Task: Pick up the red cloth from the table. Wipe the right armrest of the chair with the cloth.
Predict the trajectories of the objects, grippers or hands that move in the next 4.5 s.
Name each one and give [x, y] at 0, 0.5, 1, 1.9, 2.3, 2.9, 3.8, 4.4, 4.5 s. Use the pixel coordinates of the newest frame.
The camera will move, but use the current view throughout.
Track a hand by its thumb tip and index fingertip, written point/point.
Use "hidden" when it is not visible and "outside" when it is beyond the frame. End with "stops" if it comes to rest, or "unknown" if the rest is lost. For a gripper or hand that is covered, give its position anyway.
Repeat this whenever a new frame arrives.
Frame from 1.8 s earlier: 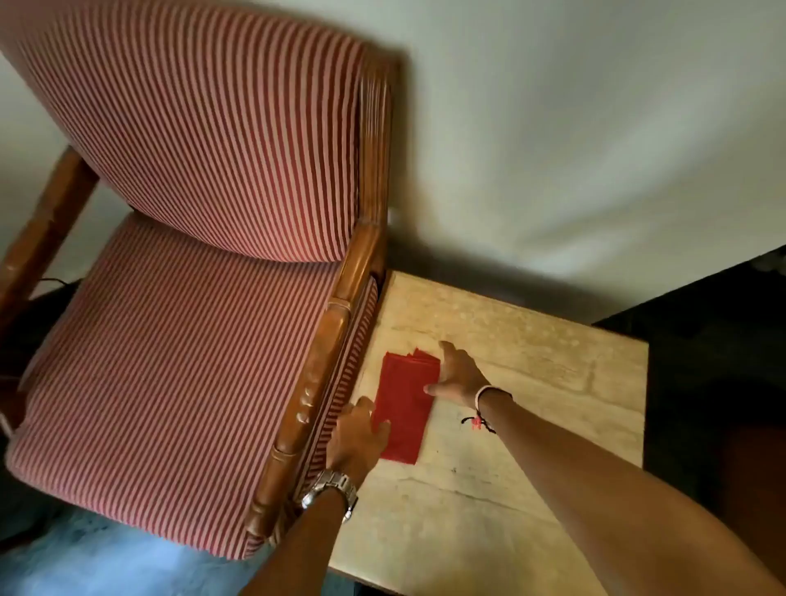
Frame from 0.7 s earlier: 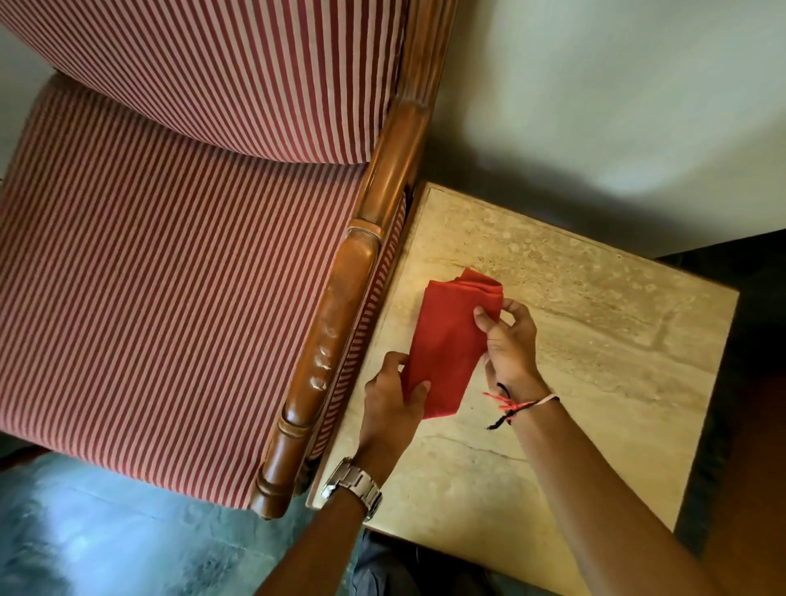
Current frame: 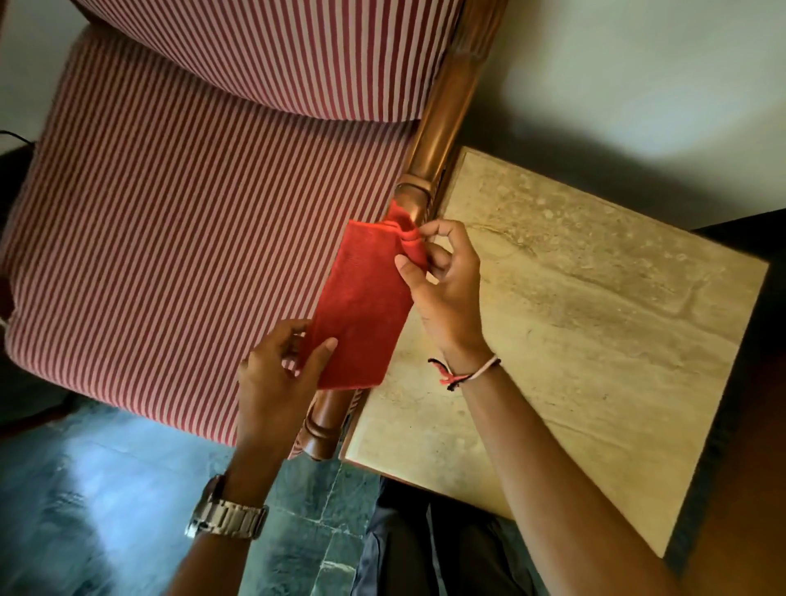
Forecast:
folded red cloth: [365, 302] [357, 303] [375, 281] [351, 330] [358, 304] [359, 288] [342, 328] [367, 250] [369, 230]
left hand: [330, 342]/[317, 326] [281, 298]/[278, 282] [314, 304]/[309, 264] [311, 302]/[308, 261] [311, 301]/[307, 260] [313, 301]/[308, 260] [313, 304]/[310, 262] [345, 295]/[349, 292] [340, 267]/[346, 267]
right hand: [401, 261]/[416, 238] [335, 283]/[363, 238] [350, 276]/[392, 232] [335, 316]/[369, 266] [345, 292]/[372, 235] [349, 277]/[384, 228] [336, 312]/[372, 267] [410, 221]/[428, 225] [415, 202]/[439, 209]

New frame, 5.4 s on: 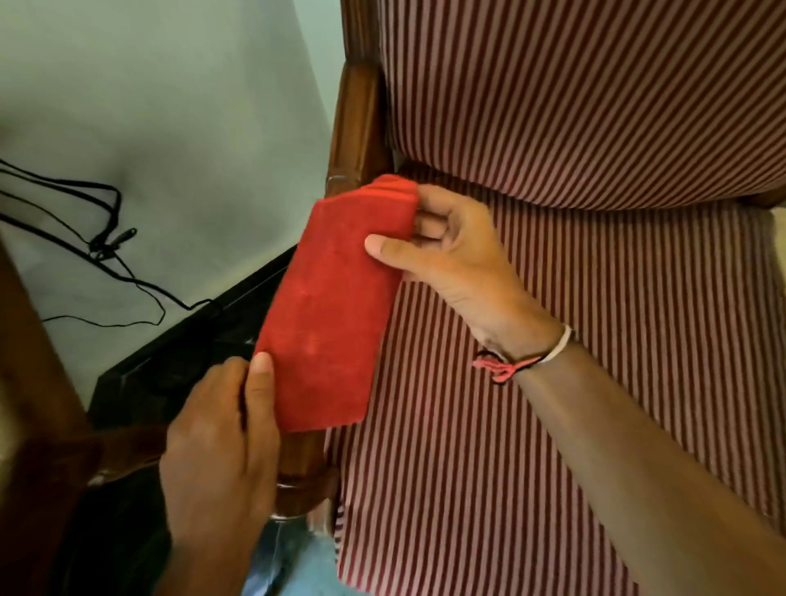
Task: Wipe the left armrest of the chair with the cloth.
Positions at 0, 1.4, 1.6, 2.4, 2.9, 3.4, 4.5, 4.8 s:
folded red cloth: [336, 307] [315, 340] [330, 265] [319, 336] [324, 304] [327, 297] [394, 283] [545, 315]
left hand: [260, 361]/[267, 408] [350, 334]/[330, 277] [365, 248]/[343, 191] [355, 331]/[343, 271] [360, 294]/[346, 235] [364, 287]/[350, 228] [389, 328]/[365, 347] [546, 373]/[490, 371]
right hand: [378, 245]/[381, 198] [409, 330]/[434, 289] [409, 330]/[435, 288] [410, 330]/[435, 288] [409, 332]/[435, 290] [409, 333]/[435, 290] [421, 245]/[419, 256] [575, 263]/[559, 278]

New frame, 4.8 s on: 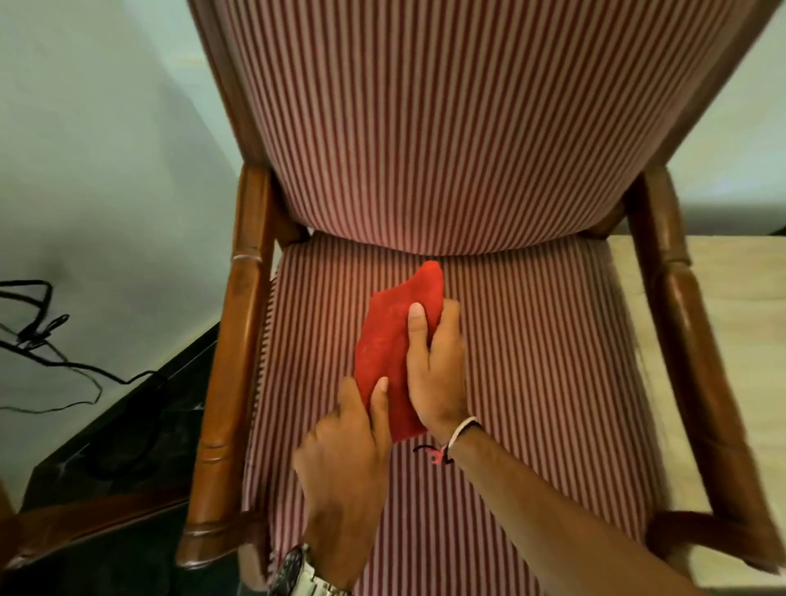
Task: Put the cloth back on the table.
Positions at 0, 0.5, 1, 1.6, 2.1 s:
folded red cloth: [397, 350] [675, 338] outside [750, 402] [748, 401]
left hand: [388, 396]/[367, 401] [694, 403]/[618, 410] outside [759, 449]/[710, 404] [760, 433]/[729, 383]
right hand: [417, 307]/[413, 319] [689, 293]/[693, 293] outside [754, 385]/[757, 353] [776, 425]/[753, 401]

